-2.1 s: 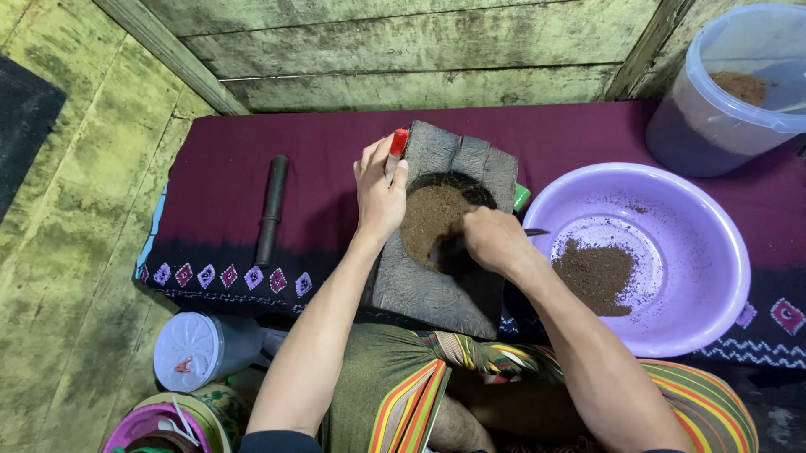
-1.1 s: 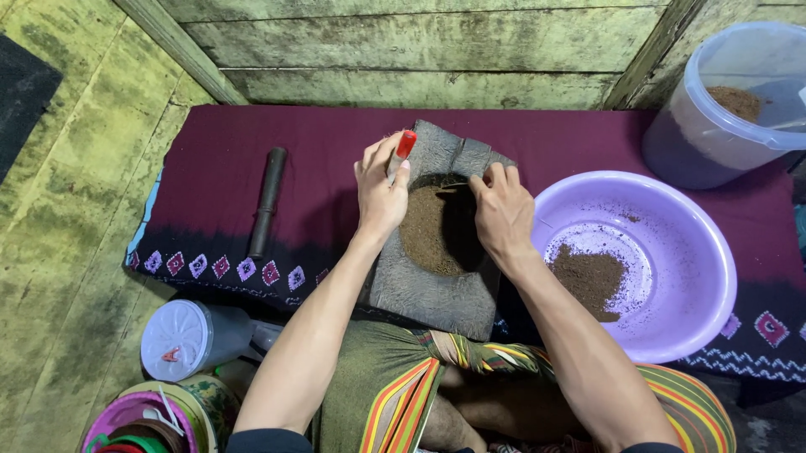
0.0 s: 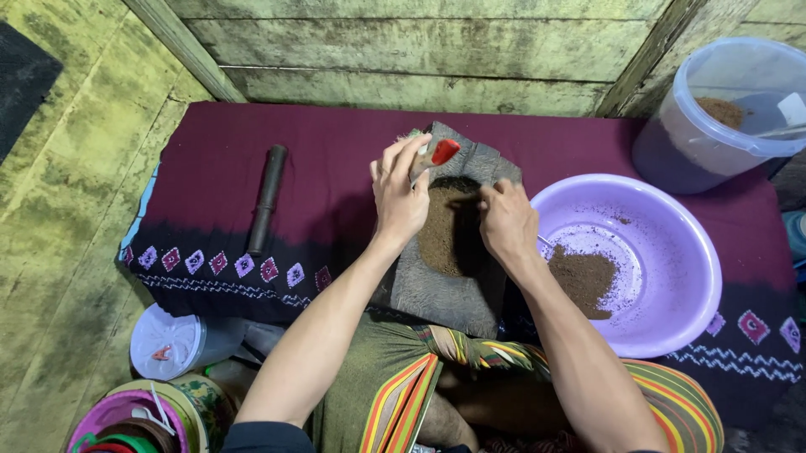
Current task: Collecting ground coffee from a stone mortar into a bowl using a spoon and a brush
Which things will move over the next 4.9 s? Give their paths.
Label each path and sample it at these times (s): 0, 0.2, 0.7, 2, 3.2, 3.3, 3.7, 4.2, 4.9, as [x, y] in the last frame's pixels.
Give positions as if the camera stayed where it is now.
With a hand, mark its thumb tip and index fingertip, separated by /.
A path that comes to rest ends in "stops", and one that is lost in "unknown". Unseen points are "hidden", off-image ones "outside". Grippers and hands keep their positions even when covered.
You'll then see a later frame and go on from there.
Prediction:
paintbrush with red-tipped wooden handle: [419, 160] [419, 161] [432, 166] [439, 166] [481, 192] [497, 194] [501, 237] [478, 201] [455, 191]
metal spoon: [506, 219] [501, 231] [512, 228] [503, 252] [504, 248] [504, 247] [511, 236] [521, 222] [656, 269]
left hand: [426, 169]/[431, 138] [425, 169]/[430, 140] [435, 178]/[441, 144] [438, 176]/[445, 145] [479, 187]/[504, 162] [508, 213]/[525, 193] [485, 270]/[484, 243] [490, 230]/[461, 222] [473, 196]/[459, 183]
right hand: [478, 206]/[479, 209] [490, 230]/[486, 233] [489, 227]/[483, 226] [485, 263]/[483, 253] [485, 252]/[489, 246] [483, 250]/[490, 243] [492, 236]/[497, 228] [496, 222]/[498, 215] [651, 250]/[642, 250]

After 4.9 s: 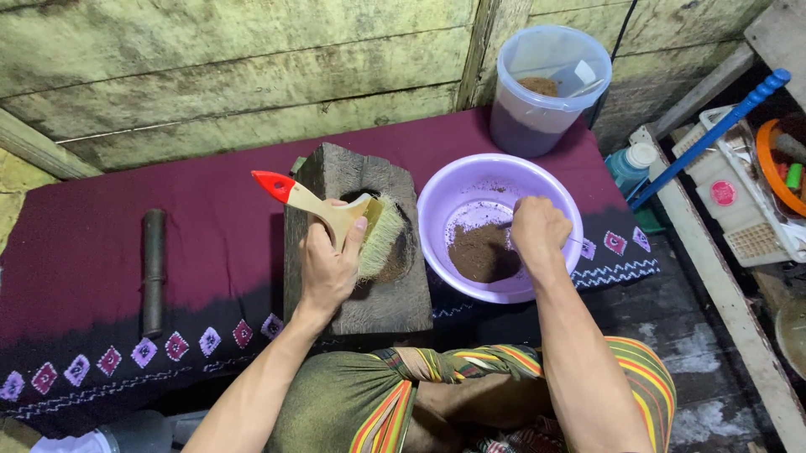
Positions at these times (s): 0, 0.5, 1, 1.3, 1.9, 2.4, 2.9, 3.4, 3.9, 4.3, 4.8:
paintbrush with red-tipped wooden handle: [343, 219] [321, 234] [315, 225] [309, 224] [261, 248] [288, 203] [309, 199] [307, 199] [309, 202] stops
metal spoon: [531, 229] [418, 229] [411, 221] [412, 224] [399, 249] [383, 231] [368, 233] [362, 242] [387, 250] [363, 242] [392, 258]
left hand: [359, 218]/[345, 211] [349, 224]/[327, 213] [345, 219]/[322, 211] [335, 216]/[311, 211] [262, 234]/[259, 228] [305, 204]/[292, 189] [319, 208]/[311, 188] [317, 208]/[309, 186] [317, 211]/[312, 192] stops
right hand: [522, 215]/[517, 218] [408, 223]/[399, 224] [401, 220]/[390, 217] [394, 227]/[384, 226] [394, 253]/[393, 260] [383, 232]/[380, 228] [360, 232]/[362, 230] [353, 246]/[354, 244] [378, 246]/[369, 245] [353, 242]/[354, 241] [389, 259]/[386, 261]

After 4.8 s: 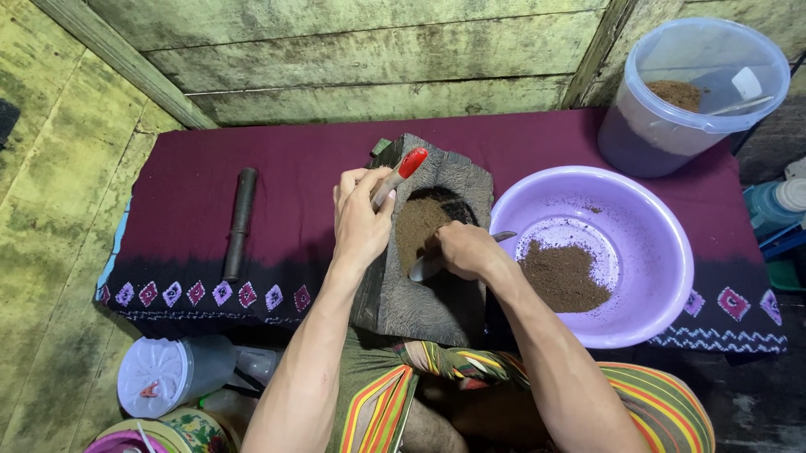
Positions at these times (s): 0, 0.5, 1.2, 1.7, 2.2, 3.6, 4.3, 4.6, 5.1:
metal spoon: [456, 254] [433, 231] [431, 234] [456, 251] [455, 251] [438, 217] [437, 221] [427, 228] [439, 232]
right hand: [452, 255]/[449, 256] [420, 229]/[426, 228] [416, 235]/[420, 233] [442, 260]/[442, 258] [434, 259]/[432, 252] [426, 218]/[432, 212] [422, 220]/[428, 218] [414, 231]/[419, 227] [417, 222]/[425, 223]

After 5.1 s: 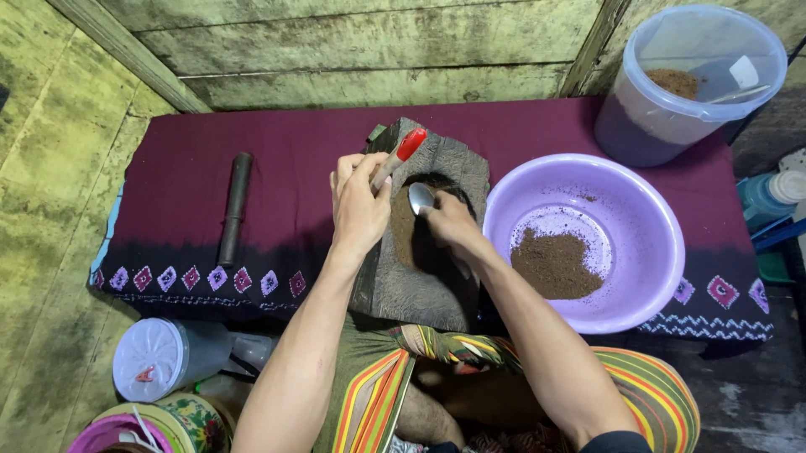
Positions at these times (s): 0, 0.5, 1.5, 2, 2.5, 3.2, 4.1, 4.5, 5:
paintbrush with red-tipped wooden handle: [388, 167] [386, 172] [391, 172] [382, 169] [380, 166] [376, 165] stops
metal spoon: [438, 221] [428, 243] [432, 225] [418, 235] [420, 221] [420, 228] [423, 228] [446, 229] [442, 243]
left hand: [386, 186]/[392, 161] [387, 187]/[391, 166] [396, 182]/[391, 158] [390, 181]/[388, 160] [386, 179]/[386, 160] [383, 181]/[383, 164] [379, 179]/[380, 161] [380, 181]/[380, 162] [375, 182]/[376, 169]
right hand: [417, 211]/[424, 212] [412, 247]/[401, 233] [425, 226]/[423, 221] [408, 234]/[405, 231] [413, 225]/[413, 217] [411, 232]/[413, 228] [408, 224]/[409, 220] [430, 228]/[426, 225] [419, 244]/[415, 241]

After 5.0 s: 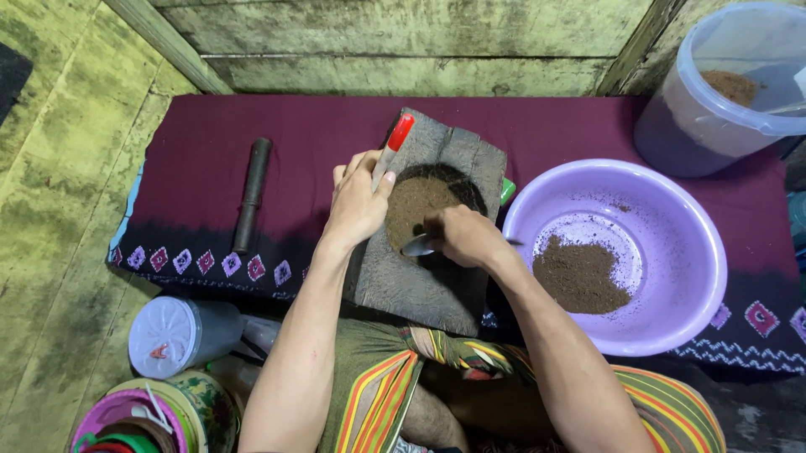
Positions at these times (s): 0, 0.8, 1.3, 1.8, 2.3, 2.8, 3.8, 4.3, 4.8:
metal spoon: [456, 243] [437, 214] [429, 215] [427, 226] [433, 215] [427, 234] [436, 225] [431, 231] [471, 222]
right hand: [432, 243]/[429, 239] [428, 209]/[439, 199] [416, 210]/[428, 203] [416, 228]/[417, 215] [427, 211]/[435, 204] [409, 240]/[410, 229] [432, 220]/[424, 223] [419, 230]/[412, 224] [457, 231]/[452, 227]

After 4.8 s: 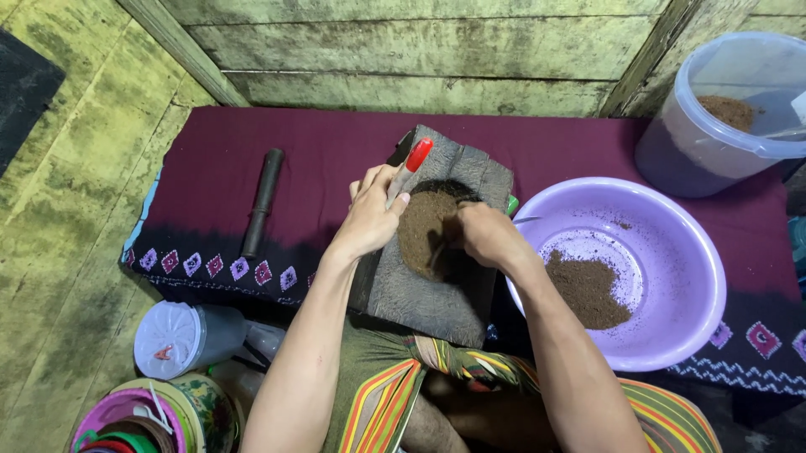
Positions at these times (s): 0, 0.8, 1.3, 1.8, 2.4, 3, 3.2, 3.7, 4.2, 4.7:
metal spoon: [479, 233] [468, 229] [447, 235] [450, 218] [461, 243] [470, 247] [457, 231] [468, 252] [447, 227] [492, 220]
right hand: [466, 240]/[460, 236] [453, 227]/[448, 218] [426, 230]/[430, 219] [440, 214]/[444, 208] [436, 250]/[435, 242] [451, 255]/[450, 252] [441, 225]/[439, 220] [440, 264]/[445, 255] [432, 229]/[431, 219] [487, 223]/[475, 213]

